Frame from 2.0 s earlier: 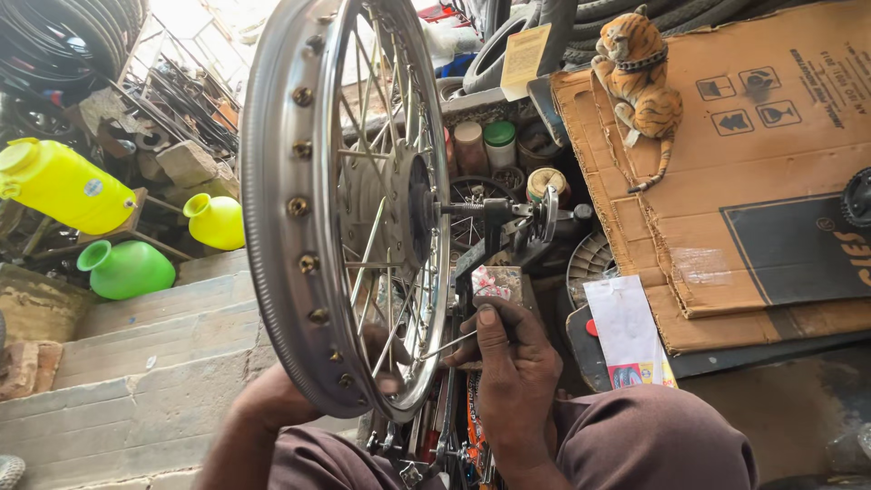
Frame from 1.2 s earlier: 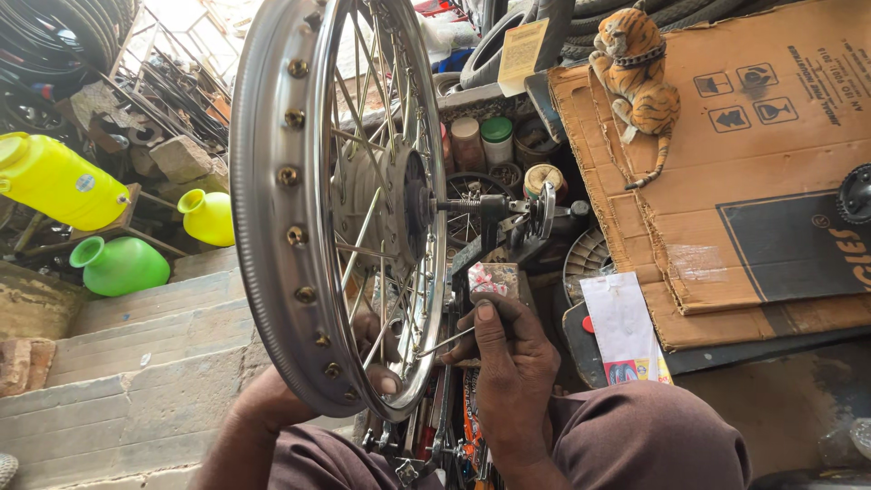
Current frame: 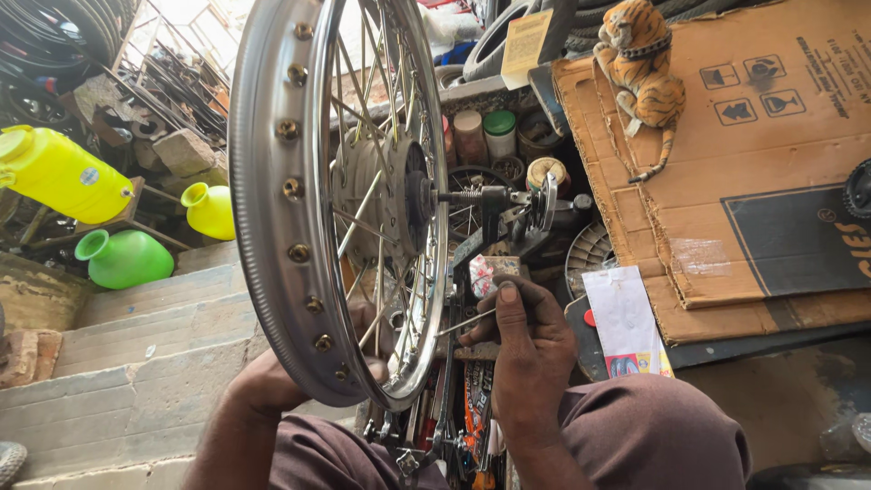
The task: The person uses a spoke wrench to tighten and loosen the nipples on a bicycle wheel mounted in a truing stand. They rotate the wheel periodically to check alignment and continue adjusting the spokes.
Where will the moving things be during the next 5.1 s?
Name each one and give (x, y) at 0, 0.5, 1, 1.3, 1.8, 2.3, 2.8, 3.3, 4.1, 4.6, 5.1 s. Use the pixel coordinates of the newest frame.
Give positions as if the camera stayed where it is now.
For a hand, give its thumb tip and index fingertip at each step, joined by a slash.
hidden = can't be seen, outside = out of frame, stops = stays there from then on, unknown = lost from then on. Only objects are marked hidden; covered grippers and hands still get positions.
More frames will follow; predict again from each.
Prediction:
chrome spoked wheel: (357, 193) (354, 186) (322, 167) (319, 158) (313, 155) (305, 150) (302, 152) (324, 165) (354, 156) (340, 163) (309, 172)
small steel spoke wrench: (474, 318) (469, 312) (466, 296) (463, 293) (456, 290) (458, 290) (459, 288) (455, 293) (472, 260) (464, 269) (447, 277)
left hand: (380, 361)/(366, 345) (354, 358)/(377, 325) (375, 368)/(363, 342) (362, 361)/(373, 335) (367, 352)/(361, 334) (347, 340)/(354, 318) (339, 359)/(351, 330) (340, 352)/(351, 326) (374, 338)/(375, 335) (364, 348)/(367, 340) (342, 349)/(340, 330)
right hand: (508, 291)/(499, 281) (508, 282)/(499, 273) (504, 266)/(494, 258) (499, 263)/(489, 254) (494, 258)/(484, 249) (495, 257)/(485, 249) (497, 256)/(485, 249) (498, 260)/(489, 247) (497, 221)/(492, 217) (487, 229)/(482, 226) (472, 235)/(465, 234)

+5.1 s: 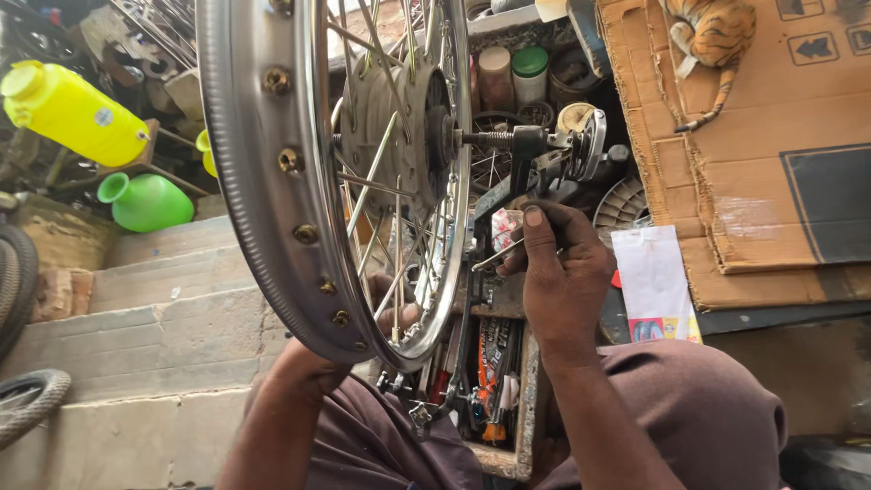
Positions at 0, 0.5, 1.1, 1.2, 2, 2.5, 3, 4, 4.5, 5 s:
chrome spoked wheel: (365, 139) (352, 140) (359, 139) (360, 138) (339, 121) (331, 135) (325, 149) (308, 146) stops
small steel spoke wrench: (504, 252) (505, 255) (499, 257) (504, 256) (524, 254) (517, 255) (512, 256) (519, 251) (515, 252) (522, 253)
left hand: (396, 312)/(391, 293) (385, 317)/(395, 292) (383, 311)/(383, 303) (376, 319)/(382, 330) (365, 297)/(329, 271) (357, 291)/(331, 262) (348, 283)/(308, 260) (337, 251)/(315, 217) (341, 253)/(296, 220) (343, 252)/(317, 225)
right hand: (533, 212)/(523, 210) (534, 214)/(525, 215) (528, 215)/(520, 213) (533, 216)/(526, 213) (555, 214)/(550, 209) (546, 213)/(540, 211) (543, 216)/(538, 213) (546, 207)/(543, 206) (546, 207)/(541, 206) (553, 212)/(548, 212)

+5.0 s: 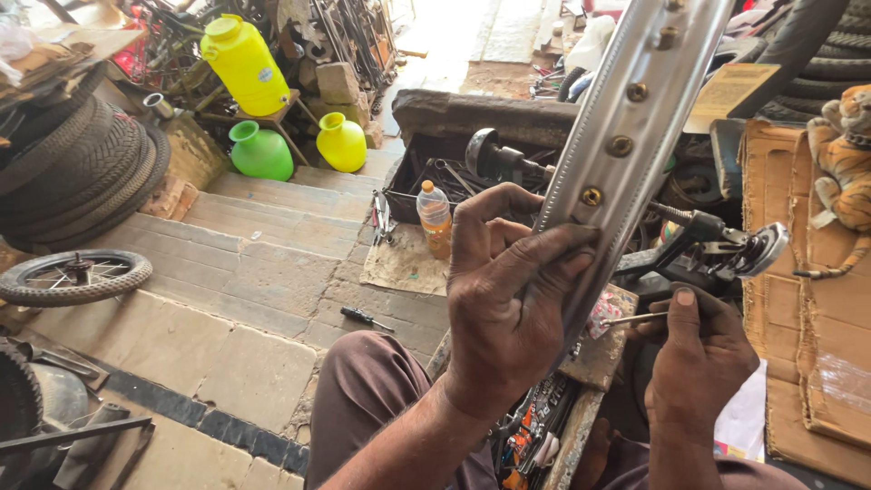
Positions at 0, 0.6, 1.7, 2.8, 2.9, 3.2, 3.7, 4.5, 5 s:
chrome spoked wheel: (608, 181) (605, 184) (591, 170) (583, 186) (594, 176) (586, 176) (557, 170) (573, 183) (563, 180)
left hand: (587, 253)/(586, 229) (580, 265)/(570, 228) (560, 320)/(547, 255) (467, 346)/(460, 297) (471, 338)/(462, 286) (473, 326)/(459, 274) (482, 315)/(464, 279) (517, 328)/(511, 303) (501, 341)/(494, 313)
right hand: (684, 294)/(677, 292) (681, 294)/(673, 290) (582, 292)/(593, 263) (505, 365)/(525, 324) (507, 360)/(532, 317) (493, 329)/(506, 312) (709, 252)/(676, 226) (516, 300)/(532, 273) (586, 315)/(613, 281)

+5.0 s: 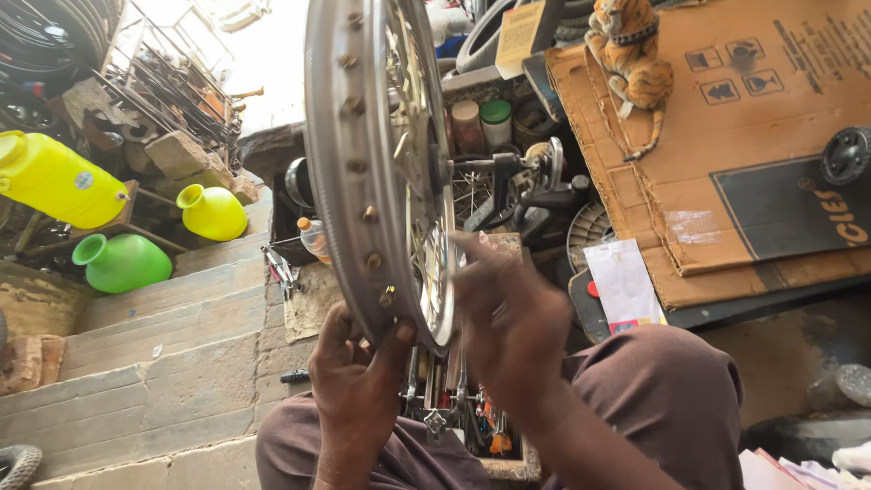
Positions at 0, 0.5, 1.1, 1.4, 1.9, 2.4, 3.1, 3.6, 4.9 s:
chrome spoked wheel: (388, 166) (356, 166) (346, 171) stops
small steel spoke wrench: hidden hidden (434, 325) (444, 316) (445, 310) (453, 313) (447, 317) (449, 316) (432, 325)
left hand: (404, 332)/(388, 311) (420, 356)/(416, 328) (423, 354)/(416, 320) (421, 356)/(413, 326) (416, 354)/(415, 324) (413, 356)/(413, 327) (414, 357)/(413, 326) (412, 354)/(410, 325) (407, 354)/(412, 324)
right hand: (447, 276)/(453, 237) (476, 291)/(477, 270) (440, 318)/(436, 302) (462, 287)/(449, 287) (450, 306)/(448, 296) (472, 285)/(458, 285) (453, 312)/(450, 305) (465, 306)/(458, 300) (440, 318)/(436, 297)

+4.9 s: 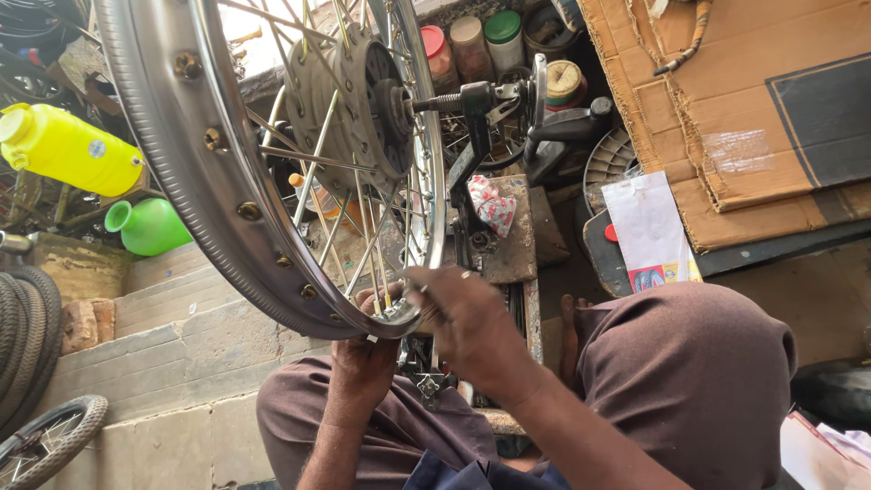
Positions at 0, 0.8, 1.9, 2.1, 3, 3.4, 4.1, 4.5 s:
chrome spoked wheel: (308, 116) (310, 118) (322, 123) (320, 123) (322, 124) (324, 125) (341, 121) (333, 121)
small steel spoke wrench: (406, 298) (435, 278) (398, 311) (433, 279) (434, 281) (441, 272) (449, 269) (438, 278)
right hand: (414, 289)/(409, 266) (449, 270)/(440, 263) (422, 294)/(415, 288) (452, 245)/(444, 245) (454, 243)/(443, 245) (445, 257)/(439, 255) (461, 250)/(456, 249) (455, 244)/(447, 244)

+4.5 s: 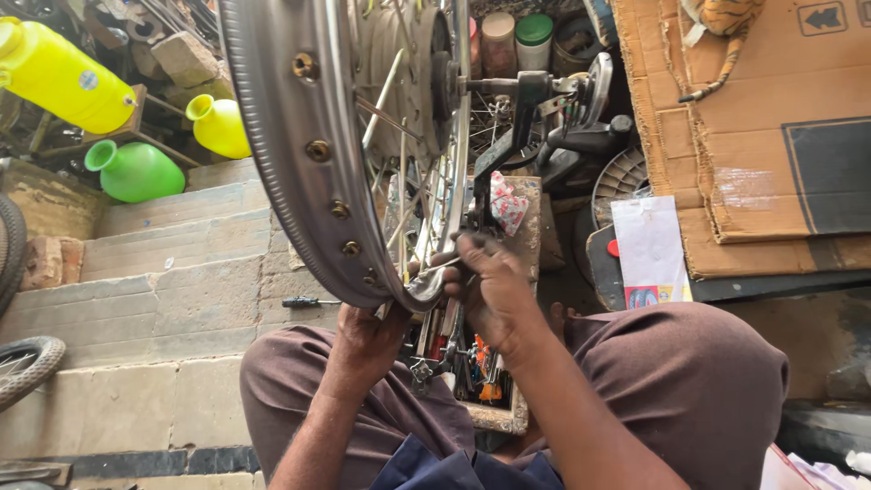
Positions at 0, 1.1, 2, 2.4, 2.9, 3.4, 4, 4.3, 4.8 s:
small steel spoke wrench: (446, 264) (453, 261) (446, 263) (446, 264) (450, 260) (455, 255) (460, 259) (426, 285) (444, 267)
right hand: (469, 233)/(460, 231) (473, 228)/(464, 225) (473, 232)/(464, 230) (450, 252)/(446, 245) (452, 252)/(444, 249) (462, 238)/(457, 237) (473, 226)/(468, 228) (444, 261)/(443, 250) (449, 252)/(449, 248)

